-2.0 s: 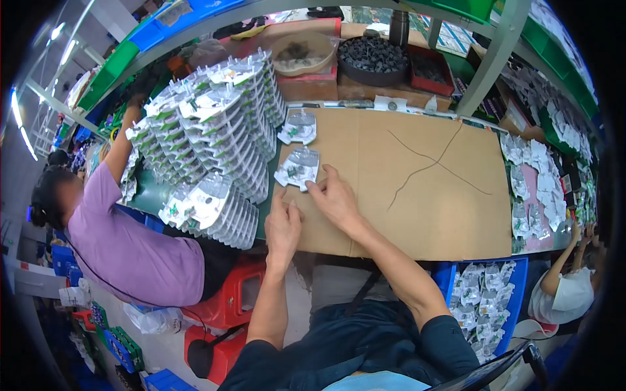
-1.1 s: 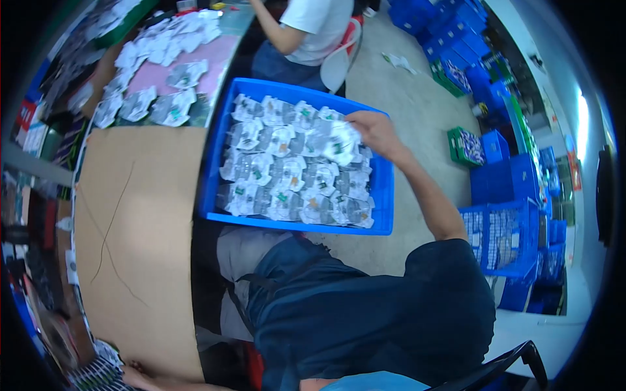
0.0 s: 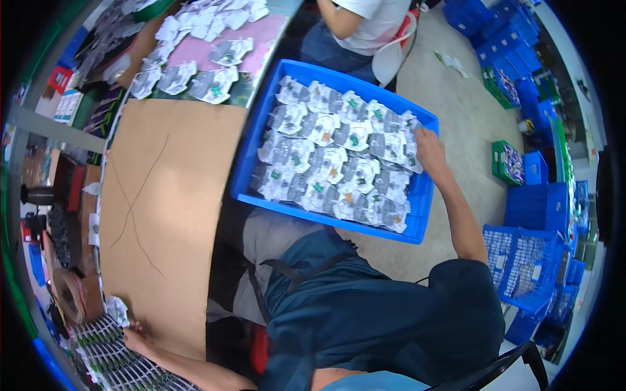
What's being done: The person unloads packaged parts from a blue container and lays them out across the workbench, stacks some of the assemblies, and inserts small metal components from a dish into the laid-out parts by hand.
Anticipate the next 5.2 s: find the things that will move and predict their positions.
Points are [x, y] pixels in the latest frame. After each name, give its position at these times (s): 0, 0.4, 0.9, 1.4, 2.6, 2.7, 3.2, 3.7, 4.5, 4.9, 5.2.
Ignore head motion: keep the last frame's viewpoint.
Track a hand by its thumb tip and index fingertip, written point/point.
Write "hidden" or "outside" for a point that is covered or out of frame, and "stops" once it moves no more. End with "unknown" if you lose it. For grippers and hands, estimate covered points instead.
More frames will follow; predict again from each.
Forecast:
white and clear plastic assembly: [117, 311] [203, 210] [240, 199] [270, 190] hidden hidden hidden hidden hidden hidden hidden
stack of white plastic assemblies: hidden hidden hidden hidden outside outside [145, 361] [92, 217] [83, 231] [95, 226] [95, 226]
white and clear plastic assembly: hidden hidden hidden hidden hidden hidden hidden hidden hidden [104, 264] [103, 252]
left hand: [123, 325]/[127, 324] [179, 232]/[179, 229] [258, 148]/[252, 137] [255, 189]/[249, 176] [209, 386]/[203, 384] [209, 384]/[202, 382] [187, 356]/[178, 351] [119, 232]/[118, 230] [79, 255]/[82, 254] [113, 275]/[114, 275] [113, 272]/[114, 269]
right hand: [417, 140]/[412, 135] [256, 217]/[256, 218] [266, 171]/[264, 174] [264, 158]/[260, 159] outside outside [146, 376]/[134, 374] [63, 217]/[60, 217] [59, 235]/[53, 235] [92, 261]/[88, 261] [69, 213]/[62, 216]

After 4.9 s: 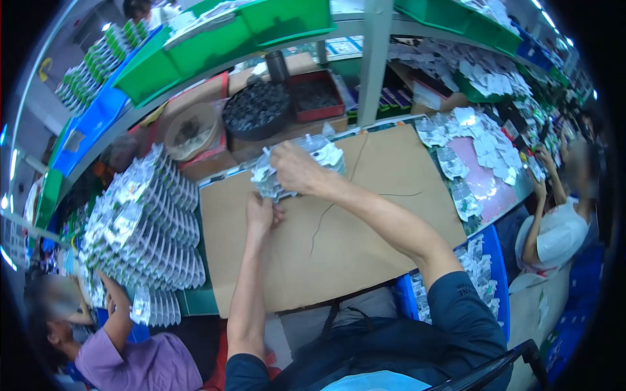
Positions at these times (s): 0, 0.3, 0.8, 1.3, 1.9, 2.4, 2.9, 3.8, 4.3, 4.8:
white and clear plastic assembly: hidden hidden hidden [244, 191] [239, 192] [208, 203] stops
white and clear plastic assembly: [270, 178] [281, 172] [280, 171] [283, 177] stops
white and clear plastic assembly: hidden hidden hidden hidden hidden hidden [334, 153] [384, 144] stops
white and clear plastic assembly: hidden [323, 127] [351, 149] [352, 149] [353, 150] [350, 149] [373, 144] [409, 136] stops
white and clear plastic assembly: hidden hidden hidden [329, 148] [383, 145] [386, 143] [386, 143] [432, 129] stops
white and clear plastic assembly: hidden hidden hidden hidden hidden hidden hidden [346, 175] [424, 174] [422, 168]
left hand: [268, 194]/[266, 193] [270, 193]/[270, 190] [258, 180]/[262, 180] [228, 201]/[228, 200] [259, 192]/[261, 191] [197, 217]/[194, 219] [258, 204]/[251, 194] [341, 189]/[334, 178] [423, 211]/[413, 197] [286, 268]/[285, 256]
right hand: [281, 171]/[277, 166] [349, 143]/[342, 135] [365, 156]/[360, 145] [360, 142]/[356, 137] [398, 141]/[400, 138] [358, 151]/[359, 148] [365, 153]/[361, 144] [431, 144]/[433, 143] [446, 171]/[446, 167] [412, 195]/[413, 185]

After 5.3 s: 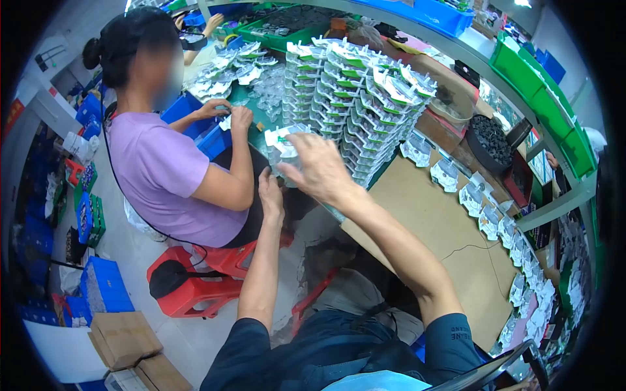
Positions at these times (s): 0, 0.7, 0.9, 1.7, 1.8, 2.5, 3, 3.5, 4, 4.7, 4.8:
stack of white plastic assemblies: [287, 149] [405, 212] [459, 226] [458, 221] [470, 219] [476, 230] [476, 230] hidden hidden hidden hidden
white and clear plastic assembly: hidden hidden hidden hidden hidden [461, 212] [424, 204] [402, 181] stops
white and clear plastic assembly: hidden hidden hidden hidden hidden hidden hidden [453, 225] [429, 204] stops
white and clear plastic assembly: hidden hidden hidden hidden [551, 259] [551, 259] [551, 259] [528, 287] [512, 278] stops
left hand: [272, 175]/[270, 168] [382, 240]/[379, 224] [434, 244]/[431, 231] [440, 227]/[441, 214] [442, 224]/[442, 213] [451, 211]/[448, 210] [414, 202]/[411, 193] [448, 227]/[444, 220] [389, 187]/[384, 184] [357, 185]/[351, 176] [345, 153]/[344, 150]
right hand: [287, 168]/[296, 140] [426, 245]/[434, 225] [477, 248]/[484, 234] [496, 238]/[502, 229] [493, 227]/[496, 220] [510, 267]/[511, 266] [484, 244]/[487, 236] [515, 291]/[516, 286] [495, 283]/[496, 279] [464, 217]/[467, 208] [447, 133]/[453, 115]

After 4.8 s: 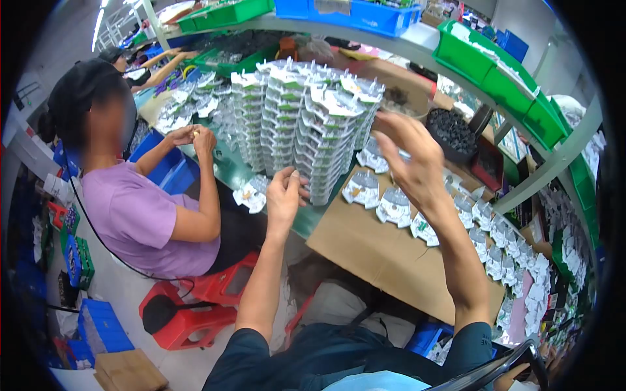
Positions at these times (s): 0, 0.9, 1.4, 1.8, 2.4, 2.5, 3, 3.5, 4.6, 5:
stack of white plastic assemblies: [331, 132] [324, 133] [324, 134] [327, 140] [415, 266] [427, 267] [458, 269] [461, 273] [448, 277] [448, 277]
left hand: [295, 173]/[295, 170] [296, 157]/[301, 162] [296, 160]/[299, 164] [304, 175]/[303, 177] [393, 295]/[396, 287] [401, 295]/[404, 287] [446, 279]/[444, 263] [461, 268]/[453, 259] [442, 275]/[437, 264] [451, 276]/[445, 265]
right hand: [382, 139]/[386, 119] [324, 116]/[336, 108] [327, 117]/[337, 107] [340, 135]/[345, 119] [441, 294]/[448, 279] [451, 294]/[458, 280] [475, 288]/[481, 275] [487, 305]/[492, 295] [490, 293]/[493, 284] [500, 306]/[501, 303]

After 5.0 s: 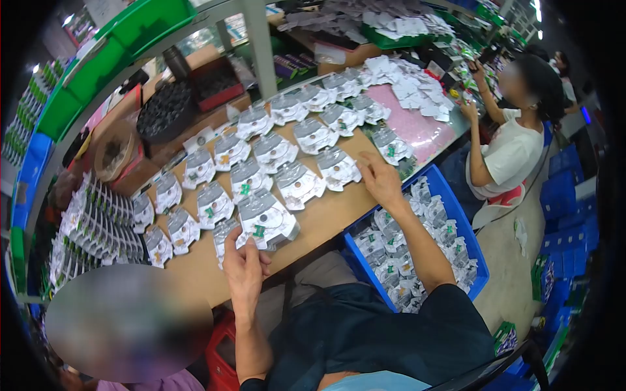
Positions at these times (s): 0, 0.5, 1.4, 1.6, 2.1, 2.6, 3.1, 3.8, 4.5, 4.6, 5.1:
white and clear plastic assembly: [266, 217] [189, 284] [200, 268] [200, 268] [178, 300] [178, 286] stops
white and clear plastic assembly: [227, 240] [227, 240] [233, 242] [235, 241] [202, 267] stops
left hand: [251, 239]/[244, 229] [184, 303]/[179, 293] [258, 246]/[248, 239] [260, 246]/[246, 237] [171, 321]/[167, 313] [174, 313]/[174, 308] [213, 294]/[210, 287] [218, 297]/[214, 285] [250, 287]/[249, 277] [230, 289]/[226, 277] [237, 288]/[232, 276]
right hand: [365, 162]/[364, 157] [287, 225]/[287, 210] [389, 147]/[389, 140] [392, 148]/[394, 141] [280, 243]/[271, 231] [221, 240]/[207, 214] [153, 109]/[160, 89] [155, 116]/[159, 99] [157, 114]/[156, 100] stops

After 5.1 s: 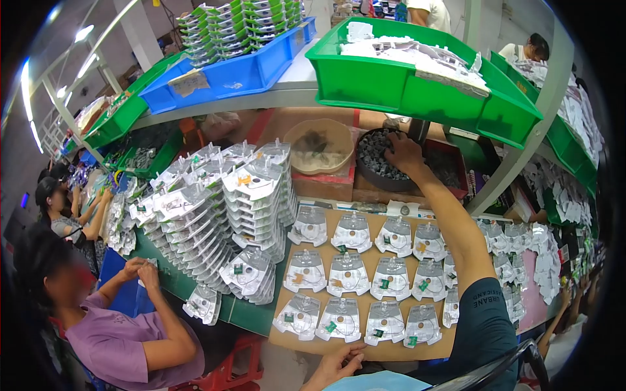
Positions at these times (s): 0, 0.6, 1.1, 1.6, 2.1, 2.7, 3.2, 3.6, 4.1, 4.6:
handful of small grey components: hidden hidden hidden hidden [392, 226] [412, 302] [428, 352] [414, 378] [422, 386] [419, 384]
left hand: [359, 356]/[362, 345] [360, 369]/[359, 352] [348, 367]/[352, 351] [360, 366]/[367, 355] [369, 234]/[388, 229] [411, 281]/[418, 283] [436, 335]/[447, 336] [424, 366]/[433, 362] [431, 376]/[439, 369] [427, 370]/[436, 369]
right hand: [387, 152]/[390, 138] [385, 150]/[386, 142] [387, 153]/[389, 142] [395, 128]/[398, 127] [393, 203]/[391, 198] [425, 287]/[425, 275] [515, 271]/[512, 270] [511, 268]/[509, 270] [506, 237]/[506, 238] [499, 238]/[500, 239]

